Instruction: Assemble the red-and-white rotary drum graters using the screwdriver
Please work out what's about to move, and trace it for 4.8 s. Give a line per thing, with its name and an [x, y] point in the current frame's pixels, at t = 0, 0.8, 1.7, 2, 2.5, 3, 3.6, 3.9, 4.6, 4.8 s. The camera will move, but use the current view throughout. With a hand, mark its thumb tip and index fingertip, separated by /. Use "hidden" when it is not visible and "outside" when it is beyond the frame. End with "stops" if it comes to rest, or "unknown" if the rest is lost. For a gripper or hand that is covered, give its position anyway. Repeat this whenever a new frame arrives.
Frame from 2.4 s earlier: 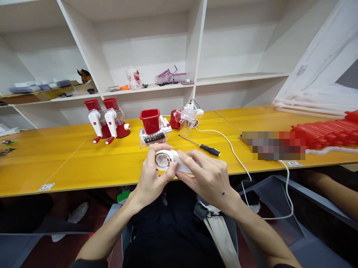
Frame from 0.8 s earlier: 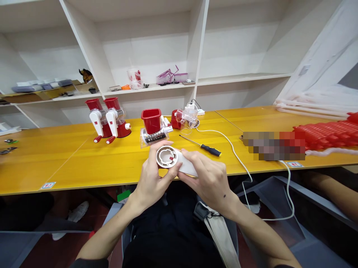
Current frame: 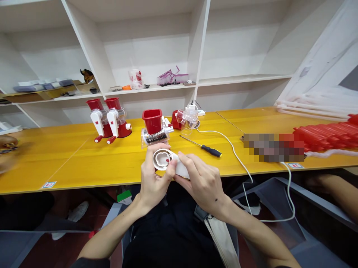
white crank handle with red grip: [177, 165] [174, 165] [172, 161] [171, 159] [170, 159] [170, 162] [163, 154] stops
left hand: [175, 160]/[168, 150] [171, 160]/[163, 148] [170, 147]/[162, 144] [176, 153]/[165, 147] [178, 157]/[167, 155] [181, 158]/[167, 160] [165, 144]/[158, 151] [177, 156]/[166, 163] [169, 144]/[164, 161] [173, 148]/[169, 163]
right hand: [173, 169]/[177, 154] [180, 167]/[178, 171] [173, 161]/[170, 169] [172, 162]/[168, 166] [170, 166]/[170, 167] [166, 171]/[169, 171] [168, 172]/[165, 174] [169, 164]/[170, 173] [174, 157]/[172, 172] [175, 157]/[174, 173]

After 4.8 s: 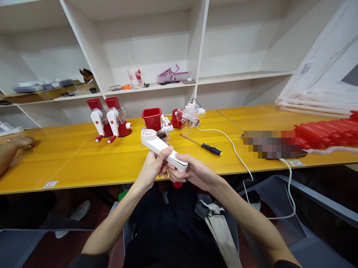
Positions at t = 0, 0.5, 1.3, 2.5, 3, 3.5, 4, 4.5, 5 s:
white crank handle with red grip: [164, 150] [164, 151] [161, 152] [170, 161] [170, 152] [172, 158] [193, 128] [183, 148] [190, 157]
red grater body with steel drum: [153, 124] [153, 124] [153, 124] [153, 124] [153, 124] [153, 124] [153, 124] [156, 137] [154, 137]
left hand: [172, 147]/[169, 161] [172, 149]/[165, 164] [163, 147]/[160, 156] [174, 161]/[160, 164] [172, 151]/[162, 142] [175, 163]/[170, 142] [134, 130]/[130, 130] [154, 136]/[153, 133] [153, 136]/[153, 134]
right hand: [175, 155]/[174, 171] [172, 159]/[173, 171] [171, 164]/[172, 173] [167, 168]/[169, 173] [170, 159]/[168, 144] [175, 179]/[178, 170] [187, 139]/[186, 139] [189, 138]/[188, 139] [183, 160]/[189, 157]

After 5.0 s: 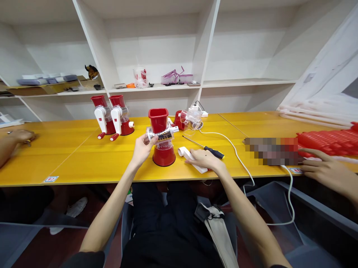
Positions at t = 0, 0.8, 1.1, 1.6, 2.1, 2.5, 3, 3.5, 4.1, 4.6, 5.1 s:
white crank handle with red grip: [192, 159] [198, 137] [205, 140] [199, 146] [199, 141] [191, 145] [189, 148] [189, 150] [185, 150] stops
right hand: [186, 161]/[192, 159] [195, 139]/[192, 136] [197, 146]/[201, 138] [206, 140]/[193, 140] [203, 135]/[194, 136] [195, 138]/[188, 150] [192, 144]/[186, 152] [192, 147]/[185, 152] [188, 147]/[182, 153] [186, 148]/[179, 152] [189, 148]/[179, 156]

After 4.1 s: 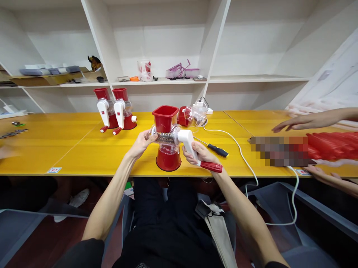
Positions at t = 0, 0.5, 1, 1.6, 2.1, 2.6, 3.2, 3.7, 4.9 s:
white crank handle with red grip: [189, 147] [187, 147] [189, 147] [190, 147] [187, 154] [186, 130] [191, 122] [183, 147] [149, 122]
red grater body with steel drum: [167, 138] [166, 138] [167, 138] [167, 139] [166, 138] [167, 132] [167, 136] [167, 135] [150, 114]
left hand: [159, 135]/[163, 133] [159, 136]/[163, 133] [159, 136]/[163, 133] [160, 139]/[162, 134] [159, 147]/[149, 138] [178, 153]/[163, 141] [178, 156]/[163, 144] [175, 155]/[165, 138] [137, 147]/[137, 140]
right hand: [193, 144]/[186, 150] [191, 144]/[183, 148] [194, 144]/[183, 152] [198, 171]/[204, 167] [209, 184]/[193, 179] [192, 137]/[199, 136] [201, 118]/[208, 118] [189, 172]/[193, 172] [151, 132]/[153, 127]

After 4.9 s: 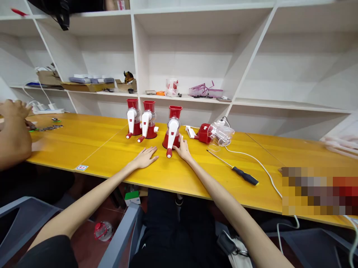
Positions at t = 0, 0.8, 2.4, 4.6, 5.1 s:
white crank handle with red grip: [172, 134] [166, 127] stops
red grater body with steel drum: [174, 127] [168, 122] stops
left hand: [158, 157]/[157, 149] [171, 154]/[168, 148] [198, 144]/[199, 137] [196, 145]/[195, 146] [195, 145]/[194, 147]
right hand: [172, 144]/[175, 139] [168, 138]/[174, 130] [190, 135]/[190, 134] [186, 145]/[188, 143] [186, 145]/[188, 143]

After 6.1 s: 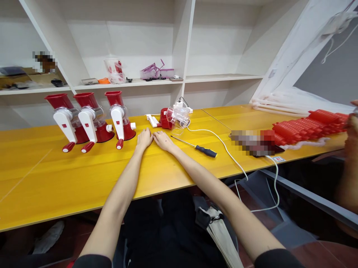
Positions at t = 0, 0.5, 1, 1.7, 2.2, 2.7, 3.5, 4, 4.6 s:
small red food pusher cup: [166, 123] [166, 123] [166, 123] [167, 123] [162, 123] [148, 132] [149, 130] [148, 135] [148, 141]
clear plastic grater housing: [178, 117] [178, 117] [178, 117] [178, 117] [178, 117] [178, 117] [179, 116] [179, 121] [176, 140]
left hand: [152, 134]/[150, 133] [153, 135]/[152, 135] [156, 135]/[156, 131] [168, 130]/[164, 115] [164, 129]/[157, 123] [152, 136]/[142, 135] [153, 134]/[143, 124] [153, 141]/[144, 129] [153, 149]/[145, 135]
right hand: [150, 140]/[152, 135] [176, 145]/[175, 139] [179, 143]/[180, 137] [178, 140]/[180, 134] [178, 141]/[180, 135] [178, 142]/[179, 136] [177, 118]/[188, 105] [180, 122]/[190, 106] [176, 147]/[187, 130]

